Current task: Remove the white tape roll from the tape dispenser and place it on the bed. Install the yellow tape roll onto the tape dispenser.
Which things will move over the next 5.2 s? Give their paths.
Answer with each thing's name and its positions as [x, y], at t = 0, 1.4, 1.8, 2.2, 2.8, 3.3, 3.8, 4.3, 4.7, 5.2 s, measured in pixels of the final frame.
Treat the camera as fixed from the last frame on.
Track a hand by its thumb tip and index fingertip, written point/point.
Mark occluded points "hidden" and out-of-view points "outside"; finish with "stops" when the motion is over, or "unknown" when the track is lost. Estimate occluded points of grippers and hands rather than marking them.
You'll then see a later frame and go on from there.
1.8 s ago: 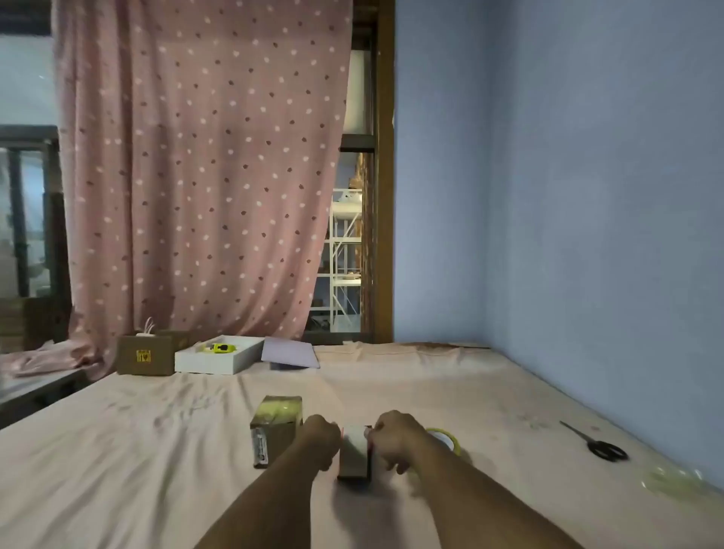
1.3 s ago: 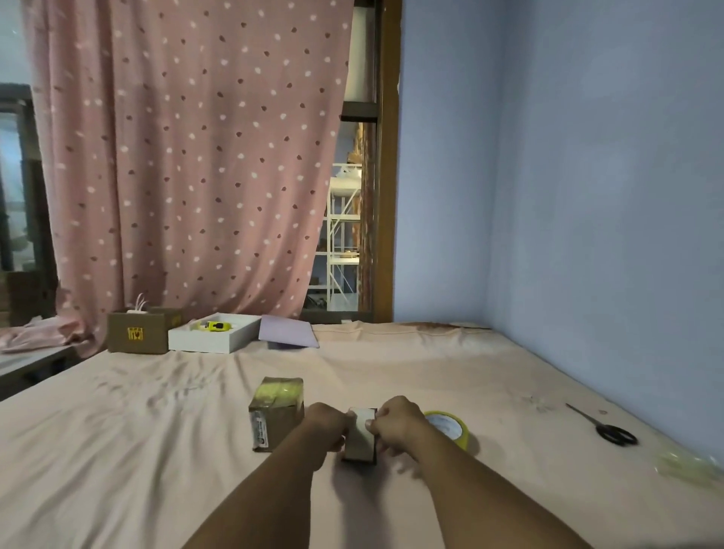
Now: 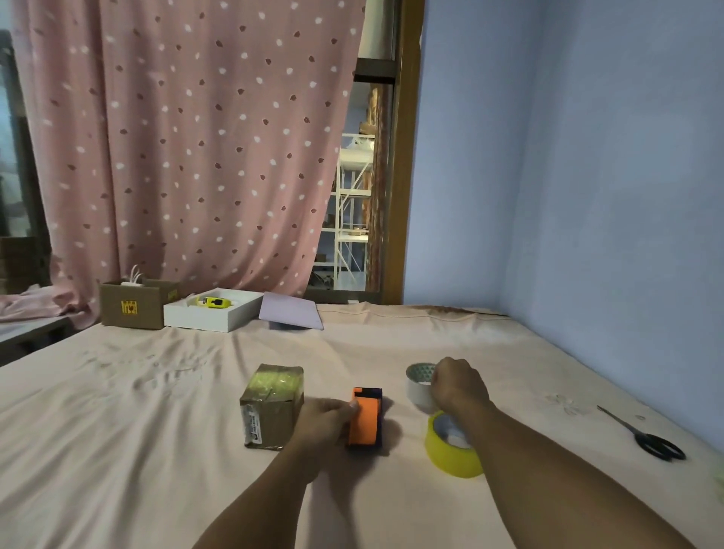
yellow tape roll: [452, 448] [424, 422] [392, 426] [388, 398] [371, 409] [360, 427] stops
blue and orange tape dispenser: [366, 418] [365, 415] [361, 420] [357, 401] [366, 448] [372, 453] [374, 456] [374, 455] [372, 456] [363, 466]
left hand: [356, 405]/[359, 419] [354, 403]/[360, 415] [349, 405]/[356, 417] [343, 383]/[349, 392] [354, 386]/[364, 397] [367, 424]/[372, 423] stops
right hand: [438, 379]/[442, 376] [427, 421]/[438, 427] [395, 409]/[402, 426] [389, 380]/[398, 399] [377, 392]/[380, 407] [380, 375]/[381, 394] [368, 388]/[373, 397] [366, 392]/[365, 393] [347, 380]/[364, 386] [357, 392]/[365, 387]

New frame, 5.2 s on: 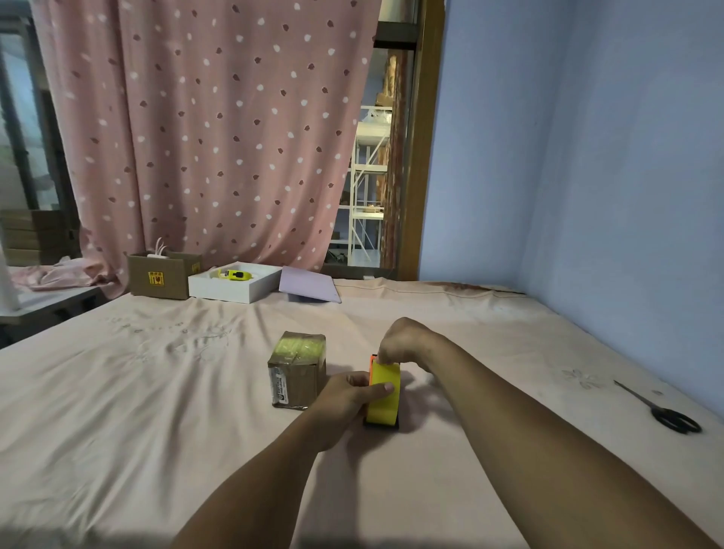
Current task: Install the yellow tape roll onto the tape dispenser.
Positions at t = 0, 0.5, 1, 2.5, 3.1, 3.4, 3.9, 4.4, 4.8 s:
yellow tape roll: [385, 393] [383, 391] [383, 398] [381, 417] [385, 413] [381, 417] stops
blue and orange tape dispenser: [385, 426] [385, 425] [401, 398] [414, 414] [420, 416] stops
left hand: [394, 388]/[393, 388] [393, 388]/[391, 390] [391, 372]/[384, 387] [398, 375]/[388, 392] [392, 372]/[395, 391] [395, 374]/[398, 395] [396, 383]/[402, 396] [387, 386]/[386, 402] [387, 392]/[387, 405]
right hand: [379, 359]/[386, 355] [379, 358]/[377, 350] [377, 355]/[381, 352] [400, 377]/[413, 386] [415, 400]/[425, 398] [414, 401]/[423, 397] [415, 404]/[422, 401] [416, 405]/[423, 406] [416, 412]/[425, 411]

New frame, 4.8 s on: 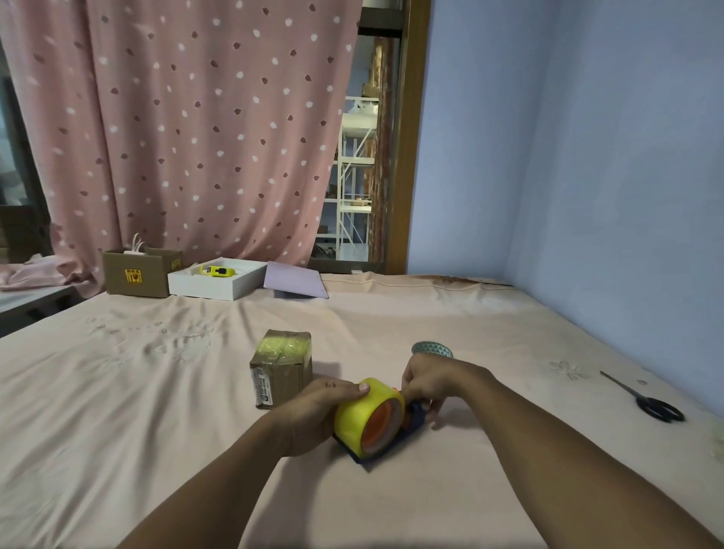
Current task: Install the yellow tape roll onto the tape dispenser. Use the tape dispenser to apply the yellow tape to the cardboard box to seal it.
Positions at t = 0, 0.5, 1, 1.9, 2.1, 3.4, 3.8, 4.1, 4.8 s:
yellow tape roll: [369, 419] [362, 420] [357, 425] [364, 388] [363, 374] [391, 355] [415, 353] [418, 353] [428, 349]
blue and orange tape dispenser: [407, 421] [402, 415] [399, 416] [402, 381] [399, 366] [391, 307] [380, 312] [378, 321] [386, 325]
small taped cardboard box: [281, 369] [281, 369] [281, 369] [281, 369] [281, 369] [343, 377] [374, 381] [376, 389] [376, 389]
left hand: [374, 391]/[374, 405] [369, 391]/[376, 408] [372, 390]/[374, 406] [363, 355]/[372, 372] [360, 339]/[373, 352] [336, 356]/[325, 363] [360, 358]/[346, 370] [338, 366]/[347, 366] [341, 342]/[350, 352]
right hand: [405, 410]/[413, 408] [400, 396]/[413, 395] [415, 383]/[428, 382] [421, 357]/[404, 363] [411, 377]/[387, 380] [389, 353]/[391, 338] [395, 338]/[384, 296] [394, 340]/[381, 303] [403, 337]/[387, 308]

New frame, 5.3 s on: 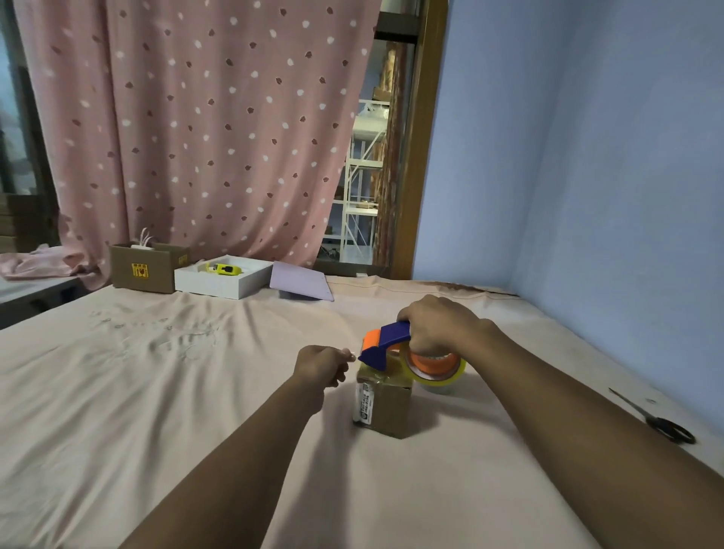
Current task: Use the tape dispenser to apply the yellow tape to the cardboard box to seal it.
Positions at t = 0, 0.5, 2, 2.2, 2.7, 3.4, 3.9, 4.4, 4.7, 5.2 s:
yellow tape roll: [433, 367] [435, 369] [434, 370] [434, 371] [437, 372] [433, 371] [445, 368] [493, 380] [517, 394] [505, 408]
blue and orange tape dispenser: [394, 337] [393, 339] [395, 339] [394, 339] [396, 340] [391, 342] [405, 339] [451, 346] [476, 356] [461, 374]
left hand: [346, 358]/[352, 365] [349, 370]/[355, 370] [366, 371]/[377, 376] [363, 369]/[377, 364] [390, 414]/[389, 348] [392, 412]/[377, 352] [389, 415]/[375, 353] [387, 416]/[374, 352] [385, 417]/[373, 352] [393, 343]/[378, 362]
right hand: [414, 352]/[398, 323] [412, 355]/[396, 322] [412, 358]/[398, 324] [412, 357]/[398, 324] [415, 358]/[401, 326] [413, 356]/[394, 326] [427, 355]/[405, 324] [477, 357]/[453, 336] [505, 365]/[482, 356] [484, 384]/[467, 370]

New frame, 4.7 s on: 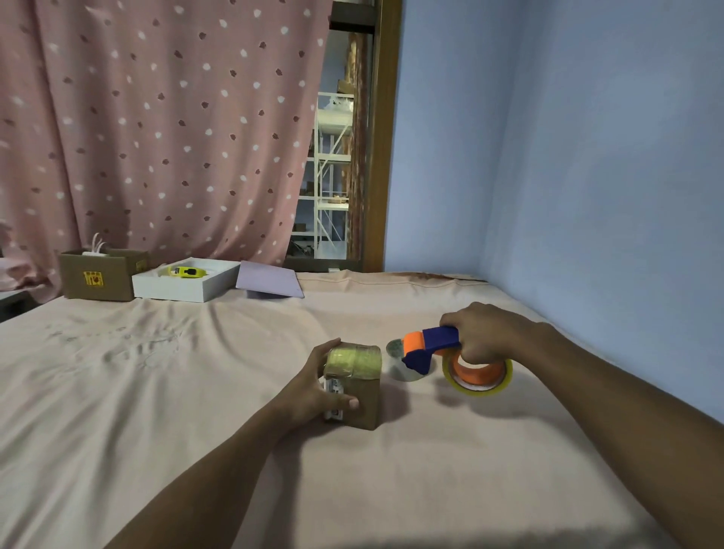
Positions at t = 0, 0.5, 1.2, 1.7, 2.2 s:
yellow tape roll: [477, 375] [467, 389] [463, 385] [461, 377] [481, 377]
blue and orange tape dispenser: [438, 341] [424, 360] [416, 362] [426, 389] [432, 365]
small taped cardboard box: [353, 386] [357, 389] [359, 404] stops
left hand: [353, 408]/[339, 345] [355, 334]/[344, 354] [389, 351]/[374, 358] [398, 364]/[376, 360] [396, 372]/[377, 356]
right hand: [465, 347]/[444, 341] [446, 368]/[430, 355] [435, 369]/[416, 350] [420, 368]/[419, 352] [450, 360]/[454, 351]

